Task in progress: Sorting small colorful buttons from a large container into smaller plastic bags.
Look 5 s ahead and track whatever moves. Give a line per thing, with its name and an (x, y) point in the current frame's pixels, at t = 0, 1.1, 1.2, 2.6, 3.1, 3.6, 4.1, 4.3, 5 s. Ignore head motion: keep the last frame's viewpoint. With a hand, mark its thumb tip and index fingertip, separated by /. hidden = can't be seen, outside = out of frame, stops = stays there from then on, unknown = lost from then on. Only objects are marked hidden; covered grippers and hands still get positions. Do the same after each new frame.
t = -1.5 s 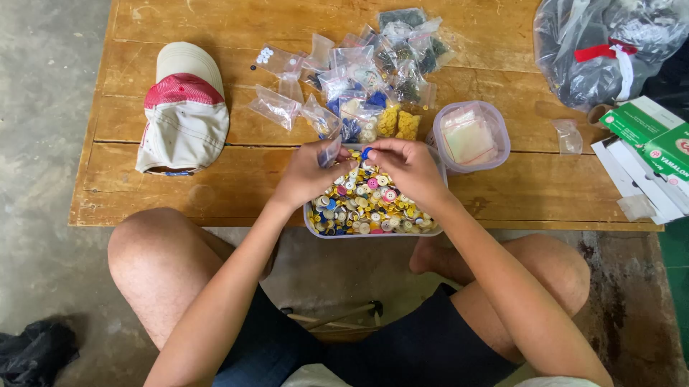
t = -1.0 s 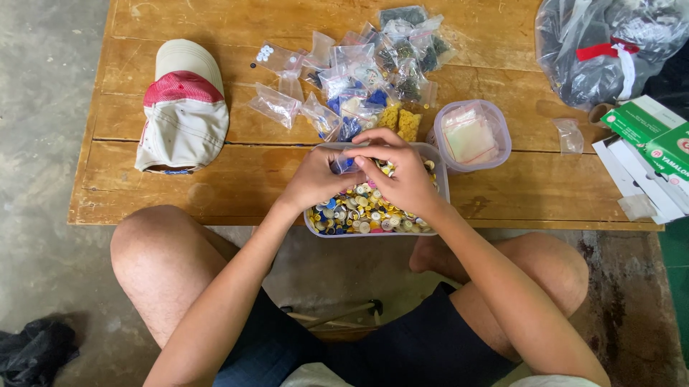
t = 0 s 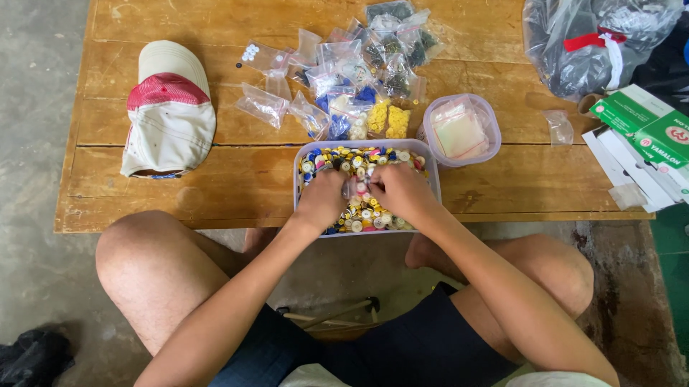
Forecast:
small clear bag of blue buttons: (348, 187) (341, 178) (336, 176) (337, 175) (332, 165) (326, 167) (326, 171) (326, 171) (321, 167)
white and blue button: hidden hidden hidden (357, 179) (355, 165) (357, 163) (357, 168) (359, 169) (354, 156)
left hand: (341, 197)/(346, 189) (337, 187)/(341, 180) (331, 180)/(336, 172) (336, 182)/(341, 173) (351, 169)/(356, 162) (353, 161)/(353, 158) (350, 166)/(352, 162) (351, 167)/(353, 162) (348, 157)/(351, 150)
right hand: (373, 188)/(371, 186) (361, 187)/(355, 182) (359, 184)/(351, 173) (364, 183)/(362, 178) (358, 170)/(359, 166) (361, 168)/(359, 157) (360, 176)/(362, 163) (358, 176)/(365, 162) (360, 159)/(355, 153)

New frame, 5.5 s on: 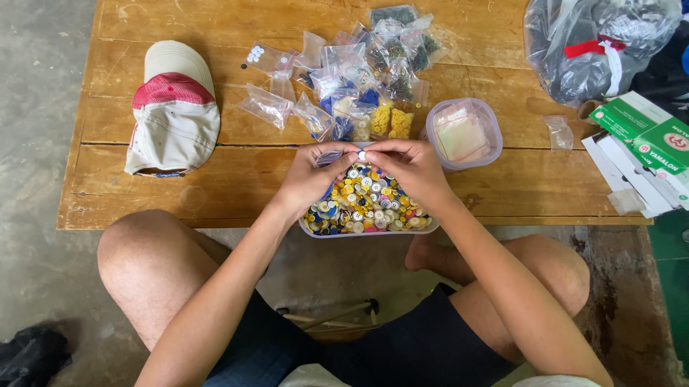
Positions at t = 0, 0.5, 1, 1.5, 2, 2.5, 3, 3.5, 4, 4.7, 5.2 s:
small clear bag of blue buttons: (327, 163) (331, 162) (330, 159) (329, 159) (330, 163) (335, 165) (331, 160) (355, 180) (351, 174) (379, 193) (355, 170)
left hand: (355, 156)/(359, 149) (355, 160)/(362, 152) (359, 154)/(364, 146) (353, 147)/(363, 138) (359, 155)/(372, 148) (357, 162)/(373, 154) (356, 157)/(362, 150) (348, 183)/(367, 170) (346, 178)/(359, 170) (369, 187)/(383, 188) (365, 179)/(376, 169)
right hand: (370, 156)/(366, 149) (369, 155)/(364, 156) (371, 154)/(364, 152) (366, 146)/(369, 142) (376, 158)/(379, 156) (376, 163)/(380, 163) (364, 165)/(364, 153) (382, 179)/(380, 167) (395, 169)/(392, 170) (400, 195)/(398, 192) (394, 177)/(394, 173)

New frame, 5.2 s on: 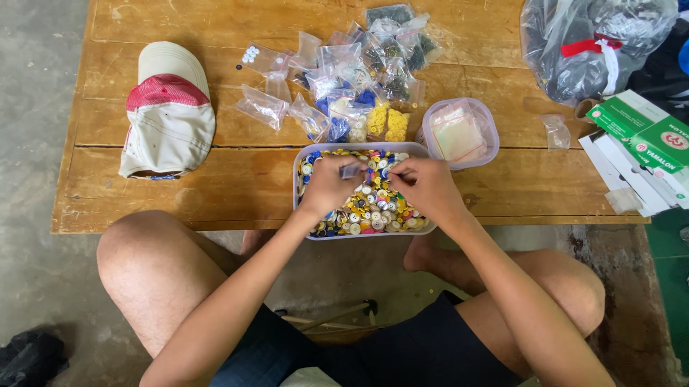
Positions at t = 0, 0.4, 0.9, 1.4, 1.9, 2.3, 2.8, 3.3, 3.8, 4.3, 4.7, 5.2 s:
small clear bag of blue buttons: (350, 171) (336, 166) (335, 164) (338, 166) (338, 173) (338, 168) (331, 156) (313, 163) (310, 147) (308, 147) (322, 153) (333, 167)
blue button: (385, 172) (364, 162) (363, 155) (365, 159) hidden hidden hidden hidden hidden hidden hidden hidden
left hand: (360, 180)/(370, 171) (361, 167)/(362, 157) (357, 159)/(360, 150) (361, 164)/(368, 152) (363, 182)/(356, 181) (363, 178)/(356, 181) (354, 161)/(341, 152) (335, 144)/(328, 144) (314, 126)/(305, 116) (312, 122)/(316, 126) (338, 156)/(330, 154) (329, 176)/(332, 157)
right hand: (389, 178)/(388, 174) (372, 174)/(367, 164) (370, 165)/(371, 154) (371, 166)/(369, 155) (347, 172)/(334, 169) (359, 161)/(331, 146) (352, 154)/(331, 138) (400, 172)/(397, 152) (357, 169)/(350, 165) (355, 172)/(341, 153) (351, 186)/(349, 175) (368, 177)/(364, 172)

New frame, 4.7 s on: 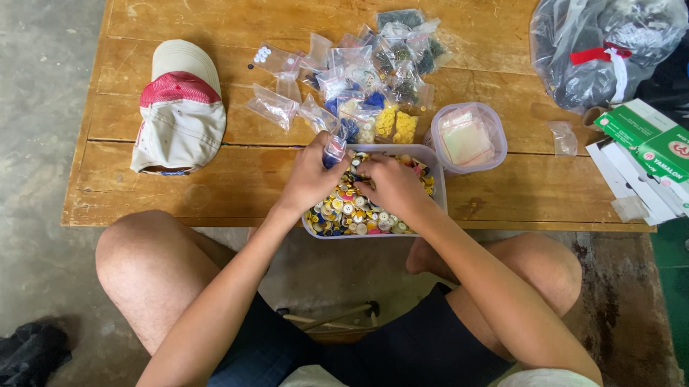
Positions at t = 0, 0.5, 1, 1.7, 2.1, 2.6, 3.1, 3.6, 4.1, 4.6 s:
small clear bag of blue buttons: (334, 152) (343, 167) (344, 173) (343, 157) (349, 164) (349, 164) (349, 165) (348, 167) (348, 167) (322, 135)
left hand: (349, 155)/(341, 154) (339, 175)/(342, 156) (341, 183)/(346, 163) (358, 166)/(362, 153) (361, 173)/(357, 158) (359, 174)/(360, 159) (356, 174)/(359, 157) (358, 176)/(361, 159) (362, 177)/(365, 159) (338, 125)/(332, 115)
right hand: (361, 186)/(359, 175) (378, 177)/(373, 172) (367, 185)/(365, 179) (372, 155)/(366, 152) (373, 151)/(369, 145) (364, 163)/(361, 157) (363, 164)/(359, 157) (362, 171)/(360, 149) (363, 169)/(360, 158) (351, 187)/(340, 177)

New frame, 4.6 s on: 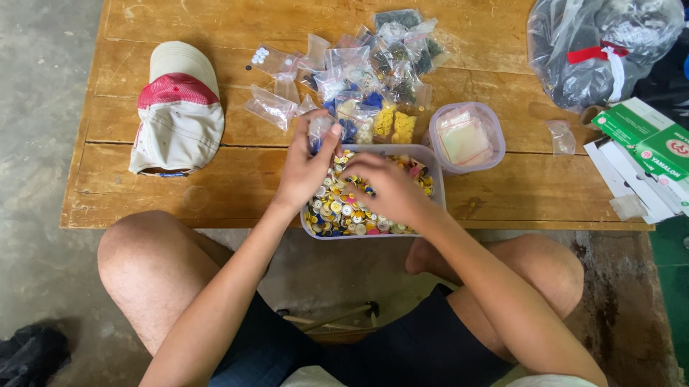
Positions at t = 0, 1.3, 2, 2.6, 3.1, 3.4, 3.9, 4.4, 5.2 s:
left hand: (335, 125)/(329, 115) (319, 121)/(304, 122) (317, 122)/(326, 144) (324, 125)/(332, 149) (326, 125)/(332, 147) (332, 128)/(333, 144) (336, 133)/(336, 145) (338, 135)/(338, 149) (337, 130)/(335, 140)
right hand: (349, 187)/(337, 178) (348, 186)/(339, 182) (341, 190)/(333, 191) (327, 211)/(326, 211) (323, 214)/(316, 211) (321, 219)/(315, 211) (318, 215)/(315, 208) (316, 218)/(314, 210) (326, 211)/(317, 208)

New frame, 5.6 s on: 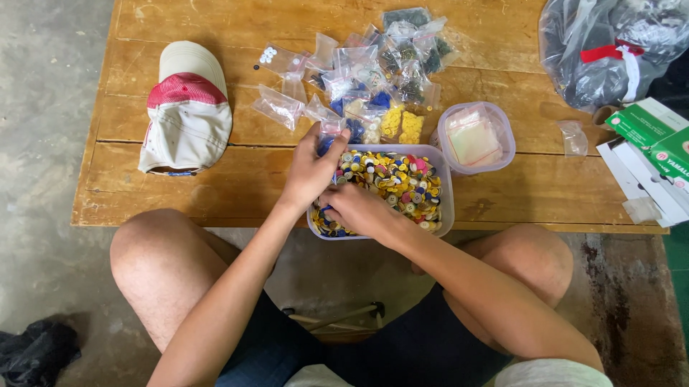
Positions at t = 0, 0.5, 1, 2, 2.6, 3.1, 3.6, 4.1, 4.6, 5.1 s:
small clear bag of blue buttons: (329, 140) (327, 141) (351, 160) (353, 159) (355, 159) (352, 149) (363, 164) (352, 150) (329, 144) (333, 147)
blue button: hidden (344, 178) (369, 148) hidden hidden (366, 176) (388, 140) hidden hidden hidden
left hand: (343, 134)/(343, 143) (343, 136)/(337, 140) (362, 172)/(355, 161) (361, 166)/(364, 147) (363, 147)/(373, 146) (369, 151)/(375, 136) (376, 174)/(372, 157) (370, 153)/(367, 149) (329, 112)/(329, 116) (352, 140)/(344, 134)
right hand: (330, 214)/(327, 210) (346, 181)/(340, 174) (374, 152)/(369, 144) (372, 154)/(356, 144) (382, 134)/(357, 154) (360, 145)/(345, 155) (383, 151)/(361, 127) (383, 149)/(363, 125) (354, 183)/(352, 175) (355, 179)/(351, 167)

